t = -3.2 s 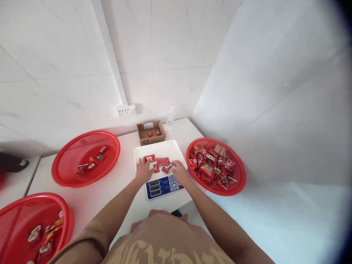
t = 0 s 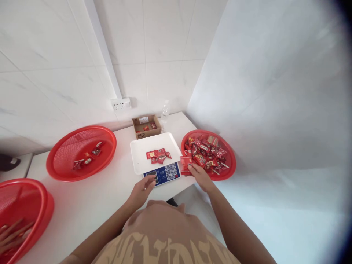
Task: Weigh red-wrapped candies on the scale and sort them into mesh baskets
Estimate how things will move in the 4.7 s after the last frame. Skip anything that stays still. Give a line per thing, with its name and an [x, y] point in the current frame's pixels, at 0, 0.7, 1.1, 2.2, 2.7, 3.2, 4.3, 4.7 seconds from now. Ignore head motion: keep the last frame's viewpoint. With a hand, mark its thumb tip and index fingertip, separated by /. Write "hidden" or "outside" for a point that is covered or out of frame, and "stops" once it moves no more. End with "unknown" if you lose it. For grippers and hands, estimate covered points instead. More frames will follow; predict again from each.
red mesh basket: [81, 153] [81, 153] [81, 153] [81, 153] [84, 175] [75, 216] [51, 195] [51, 195]
red mesh basket: [21, 219] [21, 219] [21, 219] [21, 219] [21, 219] [21, 219] [96, 154] [97, 155]
left hand: [154, 182]/[156, 177] [168, 200]/[168, 200] [168, 199]/[166, 200] [127, 168]/[122, 160] [63, 190]/[51, 182] [49, 200]/[53, 194] [130, 166]/[126, 157] [165, 165]/[166, 153]
right hand: [188, 165]/[184, 168] [165, 193]/[168, 194] [163, 191]/[167, 195] [190, 160]/[186, 167] [205, 164]/[202, 170] [202, 165]/[200, 171] stops

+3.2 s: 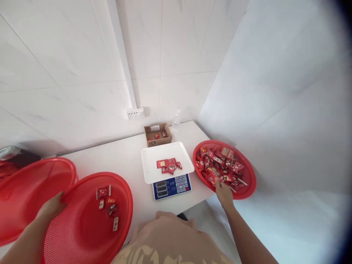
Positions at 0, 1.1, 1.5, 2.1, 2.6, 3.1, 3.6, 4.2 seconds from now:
red mesh basket: [88, 220] [75, 199] stops
red mesh basket: [33, 197] [111, 160] stops
bunch of red candy packets: [167, 165] [167, 165] [170, 163] [157, 147] [124, 168] stops
small red candy packet: hidden hidden hidden [163, 167] [163, 167] [167, 167] [160, 160] hidden
left hand: [66, 200]/[70, 194] [141, 173]/[137, 164] [175, 175]/[177, 162] [156, 150]/[158, 147] [154, 165]/[155, 161] [175, 167]/[180, 161] [160, 161]/[163, 162] [168, 168]/[172, 170]

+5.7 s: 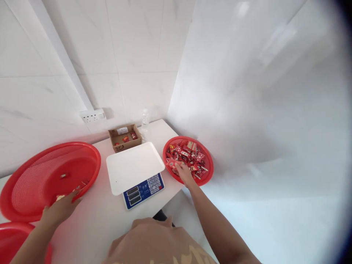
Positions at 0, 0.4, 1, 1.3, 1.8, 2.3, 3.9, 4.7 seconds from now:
flat red candy packet: [173, 164] [144, 162] stops
large red and gold packet: hidden hidden hidden [172, 170] [154, 177] [137, 174] stops
red candy packets with white print: hidden hidden hidden [178, 171] [131, 188] [113, 189] [127, 186] [125, 190]
right hand: [175, 163]/[171, 167] [176, 166]/[184, 161] [184, 164]/[188, 160] [171, 167]/[172, 163] [149, 179]/[147, 181] [144, 171]/[145, 173] [195, 174]/[194, 168] [174, 164]/[175, 158]

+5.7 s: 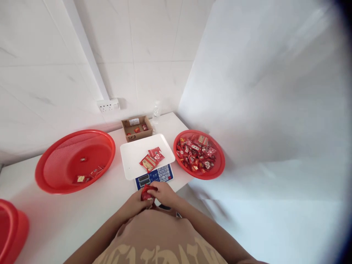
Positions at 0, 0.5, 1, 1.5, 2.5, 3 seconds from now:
red candy packets with white print: [147, 193] [145, 192] [146, 188] [144, 191] [134, 194] [151, 187]
tiny red candy: hidden hidden [196, 169] [169, 159] hidden hidden
left hand: [154, 201]/[155, 195] [150, 196]/[149, 193] [151, 193]/[148, 191] [150, 194]/[147, 192] [139, 195]/[138, 194] [155, 190]/[155, 182]
right hand: [149, 192]/[148, 194] [188, 164]/[188, 163] [194, 167]/[193, 167] [168, 162]/[165, 159] unknown

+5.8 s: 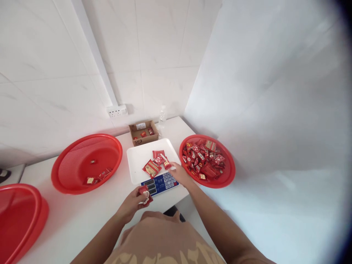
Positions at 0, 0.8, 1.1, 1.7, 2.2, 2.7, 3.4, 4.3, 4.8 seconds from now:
red candy packets with white print: [145, 194] [187, 179] [191, 178] [185, 176] [185, 180] [178, 178] [156, 179] [162, 185] [178, 185]
red candy packet: hidden hidden hidden hidden hidden hidden [197, 169] [173, 186] [180, 190]
left hand: [150, 192]/[148, 189] [162, 162]/[161, 155] [163, 161]/[164, 155] [161, 162]/[156, 153] [162, 164]/[161, 152] [184, 181]/[183, 179] [160, 180]/[157, 180] [166, 186]/[164, 185] [171, 186]/[167, 182]
right hand: [167, 170]/[166, 162] [186, 175]/[185, 177] [190, 175]/[188, 177] [185, 172]/[184, 173] [185, 175]/[184, 178] [180, 175]/[181, 180] [198, 170]/[197, 166] [174, 177]/[171, 180] [177, 179]/[175, 180]

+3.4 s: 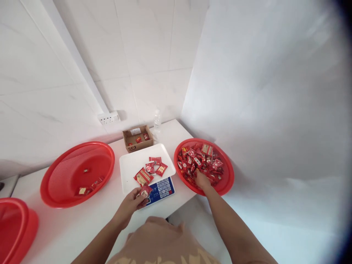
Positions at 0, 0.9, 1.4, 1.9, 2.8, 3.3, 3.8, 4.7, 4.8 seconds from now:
red mesh basket: [13, 230] [13, 230] [13, 230] [13, 230] [13, 230] [8, 203] [56, 176] [89, 164] [89, 164]
red mesh basket: [78, 174] [78, 174] [78, 174] [78, 174] [61, 193] [3, 259] stops
large red and gold packet: [143, 177] [143, 177] [143, 177] [143, 177] [143, 177] [143, 177] [143, 177] [140, 170] [125, 163]
red candy packets with white print: [145, 191] [152, 196] [170, 196] [197, 177] hidden hidden hidden hidden hidden
red candy packet: [194, 175] [164, 198] [171, 202] [200, 178] hidden hidden hidden hidden hidden
left hand: [148, 192]/[148, 191] [156, 198]/[155, 196] [162, 197]/[159, 192] [142, 187]/[144, 178] unknown
right hand: [194, 176]/[194, 172] [165, 188]/[163, 190] [168, 190]/[166, 190] [192, 176]/[199, 167] [186, 181]/[186, 175] [186, 181]/[185, 176] stops

